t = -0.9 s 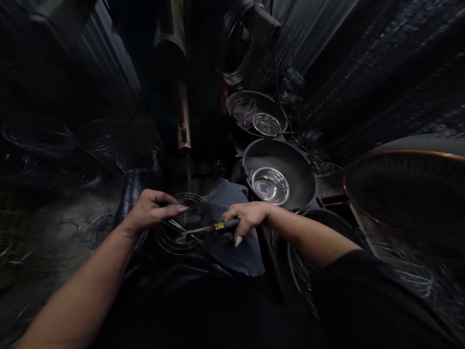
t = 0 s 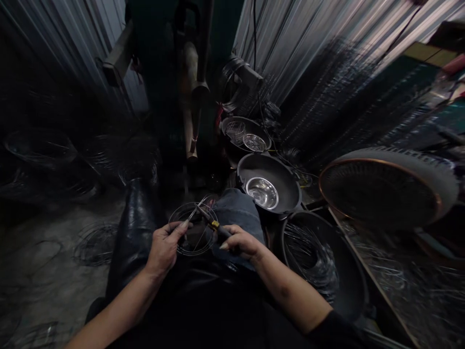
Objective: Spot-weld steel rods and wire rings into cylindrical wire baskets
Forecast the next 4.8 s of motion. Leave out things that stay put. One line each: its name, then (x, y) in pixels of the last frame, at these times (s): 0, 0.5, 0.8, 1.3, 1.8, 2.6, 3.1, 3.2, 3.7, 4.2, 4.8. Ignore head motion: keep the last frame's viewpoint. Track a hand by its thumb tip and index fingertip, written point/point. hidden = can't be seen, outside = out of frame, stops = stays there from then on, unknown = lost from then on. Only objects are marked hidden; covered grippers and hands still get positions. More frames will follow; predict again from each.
yellow and gray pliers: (216, 225) (224, 226) (216, 225) (229, 243) (239, 265) (248, 207) (269, 238) (266, 232) hidden hidden (267, 231)
left hand: (190, 221)/(190, 224) (200, 232)/(198, 236) (193, 232)/(193, 232) (199, 235)/(199, 232) (213, 237)/(213, 234) (223, 254)/(224, 255) (195, 229)/(193, 221) (191, 224)/(191, 216) (174, 208)/(175, 200) (180, 205)/(182, 199) (180, 204)/(183, 199)
right hand: (222, 246)/(216, 242) (240, 245)/(237, 243) (225, 247)/(230, 241) (247, 262)/(245, 253) (256, 276)/(255, 260) (254, 209)/(257, 202) (261, 238)/(263, 237) (260, 233)/(264, 233) (264, 225)/(266, 221) (218, 200)/(217, 196) (217, 200)/(218, 197)

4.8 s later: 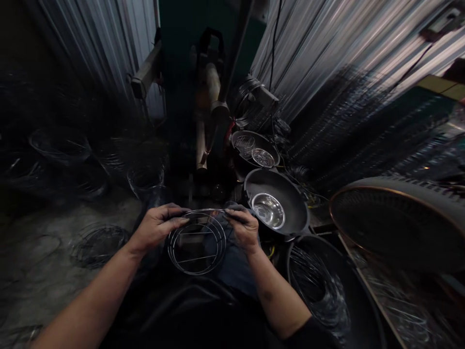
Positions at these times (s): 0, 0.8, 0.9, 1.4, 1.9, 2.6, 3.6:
cylindrical wire basket: (197, 241) (202, 247) (203, 248) (206, 246) (202, 246) (211, 229) (209, 216)
left hand: (188, 218)/(190, 212) (186, 229)/(194, 214) (185, 229)/(195, 214) (184, 223)/(200, 211) (186, 221)/(196, 207) unknown
right hand: (225, 216)/(226, 214) (225, 223)/(228, 218) (225, 223)/(228, 219) (225, 220)/(224, 215) (225, 214)/(218, 213) (218, 174)/(214, 171) (218, 161)/(215, 159)

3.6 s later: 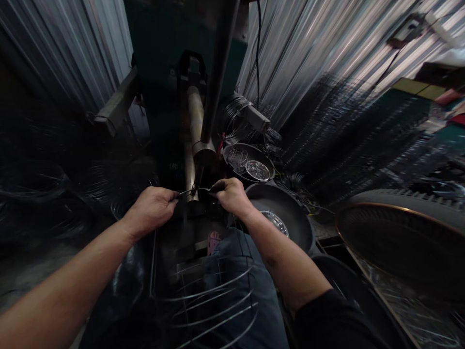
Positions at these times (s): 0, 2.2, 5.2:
cylindrical wire basket: (205, 271) (205, 267) (194, 281)
left hand: (180, 199)/(182, 204) (176, 199)/(182, 200) (202, 306)/(201, 299)
right hand: (211, 193)/(207, 192) (211, 193)/(206, 191) (286, 300)/(278, 294)

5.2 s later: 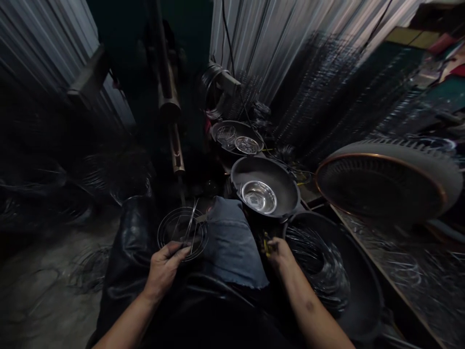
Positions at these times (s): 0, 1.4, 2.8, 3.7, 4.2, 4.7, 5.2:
cylindrical wire basket: (182, 231) (174, 242) (192, 241) (180, 250) (186, 247) (178, 252) (184, 248)
yellow and gray pliers: (267, 246) (213, 245) (233, 243) (217, 262) (227, 264) (217, 271) (235, 268)
left hand: (189, 246)/(189, 244) (193, 263)/(197, 260) (217, 261)/(218, 261) (201, 273)/(205, 272) (206, 271)/(210, 271) (198, 276)/(201, 274) (209, 273)/(212, 271)
right hand: (266, 244)/(260, 241) (215, 270)/(222, 259) (237, 264)/(240, 247) (219, 294)/(210, 270) (229, 290)/(226, 268) (221, 300)/(214, 280) (248, 297)/(239, 254)

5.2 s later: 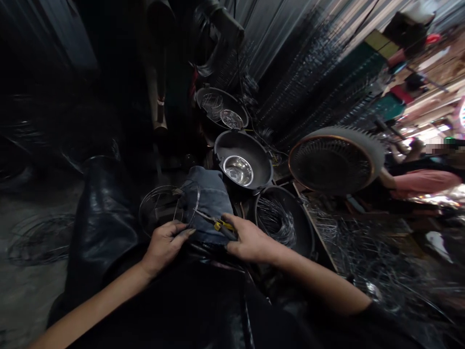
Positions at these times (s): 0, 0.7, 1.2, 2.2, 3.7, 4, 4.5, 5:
cylindrical wire basket: (167, 210) (165, 216) (158, 221) (153, 200) (164, 214) (164, 215) (165, 216) (162, 219)
yellow and gray pliers: (219, 225) (218, 230) (237, 181) hidden (244, 211) stops
left hand: (193, 231)/(195, 231) (199, 229)/(199, 229) (192, 238)/(192, 229) (160, 193)/(158, 188) (138, 191)/(153, 193) (142, 192)/(157, 194) (140, 193)/(153, 195) (140, 196)/(139, 190)
right hand: (230, 246)/(221, 215) (228, 246)/(220, 225) (233, 193)/(238, 186) (240, 202)/(241, 200) (174, 213)/(171, 206) (176, 214)/(174, 206) (178, 212)/(176, 202) (171, 214)/(170, 207)

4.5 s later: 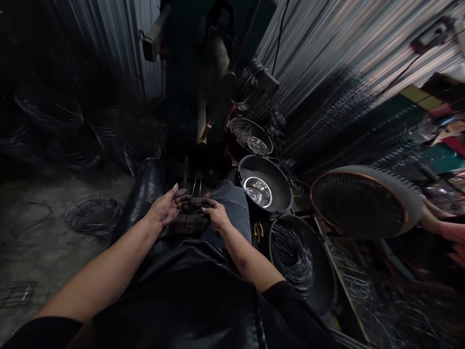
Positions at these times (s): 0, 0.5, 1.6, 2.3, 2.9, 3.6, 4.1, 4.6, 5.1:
cylindrical wire basket: (190, 210) (188, 211) (198, 194) (199, 193) (200, 190) (199, 189) stops
left hand: (177, 186)/(186, 190) (178, 188)/(176, 184) (192, 170)/(193, 163) (186, 173)/(191, 167) (187, 170)/(193, 159) (187, 169)/(194, 156) (184, 168)/(192, 155) (184, 168)/(191, 157) (184, 168)/(189, 158)
right hand: (201, 210)/(201, 202) (196, 209)/(196, 204) (221, 177)/(221, 172) (215, 171)/(209, 166) (216, 169)/(212, 164) (216, 169)/(211, 162) (214, 166)/(209, 161) stops

